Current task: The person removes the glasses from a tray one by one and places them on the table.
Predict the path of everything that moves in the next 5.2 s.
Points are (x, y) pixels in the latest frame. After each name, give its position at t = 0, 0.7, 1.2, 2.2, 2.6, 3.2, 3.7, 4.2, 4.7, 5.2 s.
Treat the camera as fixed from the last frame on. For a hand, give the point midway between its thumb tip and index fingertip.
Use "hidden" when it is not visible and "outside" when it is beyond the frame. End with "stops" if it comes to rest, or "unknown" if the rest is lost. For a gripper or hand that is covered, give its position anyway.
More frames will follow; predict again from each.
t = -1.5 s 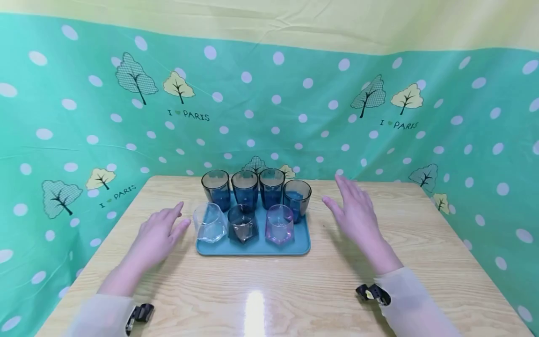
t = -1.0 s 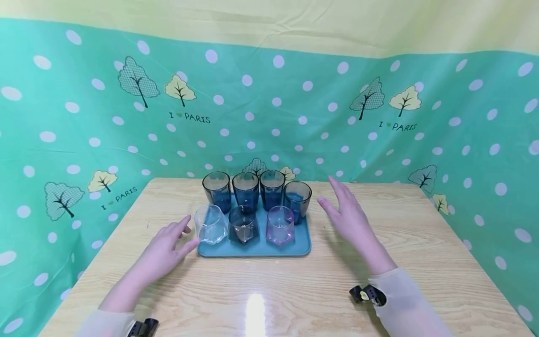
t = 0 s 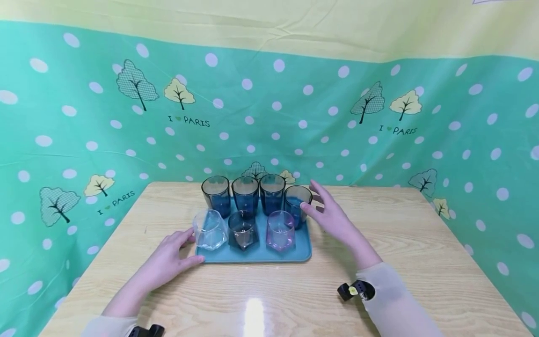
tall dark glass: (296, 205) (296, 205) (296, 205) (297, 206) (300, 206) (310, 199) (322, 194) (326, 194) (330, 195) (331, 196)
right hand: (304, 191) (297, 195) (296, 195) (294, 198) (298, 198) (309, 191) (322, 184) (327, 184) (332, 184) (333, 186)

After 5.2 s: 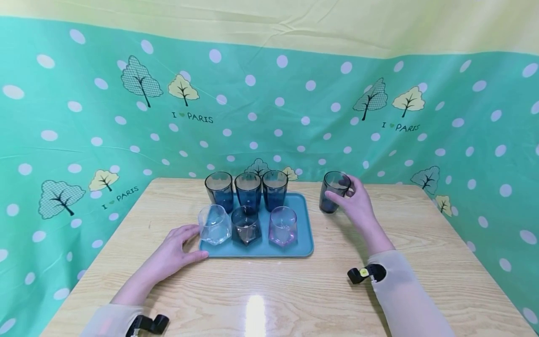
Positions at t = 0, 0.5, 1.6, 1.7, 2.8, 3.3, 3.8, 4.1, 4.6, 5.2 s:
right hand: (335, 182) (335, 182) (334, 182) (334, 182) (322, 166) (292, 166) (276, 170) (272, 174) (269, 177) (269, 181)

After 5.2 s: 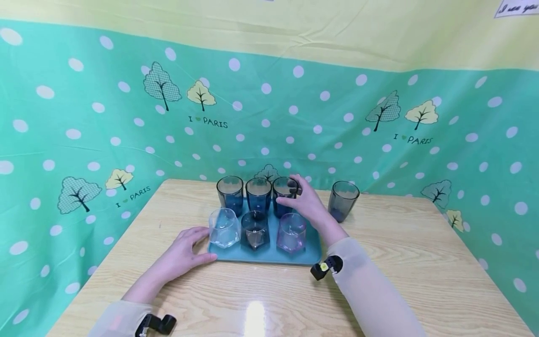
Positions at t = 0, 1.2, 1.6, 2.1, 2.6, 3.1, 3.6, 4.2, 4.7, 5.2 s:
tall dark glass: (285, 196) (298, 192) (310, 191) (329, 192) (347, 193) (361, 193) (377, 192) (382, 197) (377, 203) (373, 206)
right hand: (280, 186) (296, 182) (309, 181) (329, 182) (348, 183) (363, 182) (379, 182) (384, 185) (379, 191) (375, 195)

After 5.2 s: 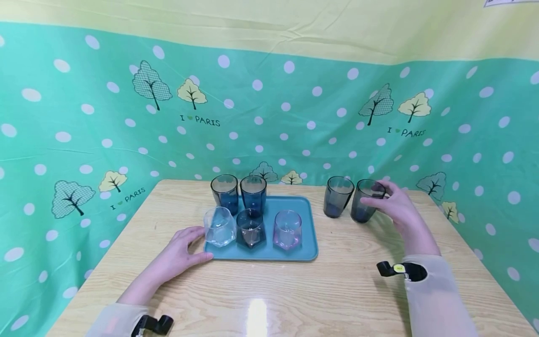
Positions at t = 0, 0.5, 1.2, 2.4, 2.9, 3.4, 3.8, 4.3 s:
right hand: (370, 190) (369, 190) (378, 175) (301, 155) (269, 163) (253, 173) (248, 180) (245, 185)

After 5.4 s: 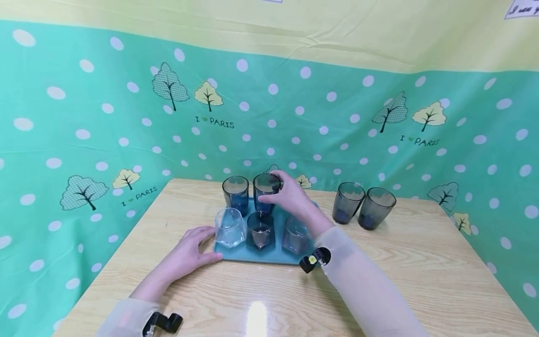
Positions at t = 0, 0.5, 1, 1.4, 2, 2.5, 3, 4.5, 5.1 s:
tall dark glass: (266, 192) (279, 184) (295, 182) (316, 179) (355, 184) (380, 189) (389, 195) (414, 207) (412, 210)
right hand: (261, 184) (277, 173) (295, 171) (320, 167) (362, 171) (386, 178) (393, 183) (420, 193) (419, 196)

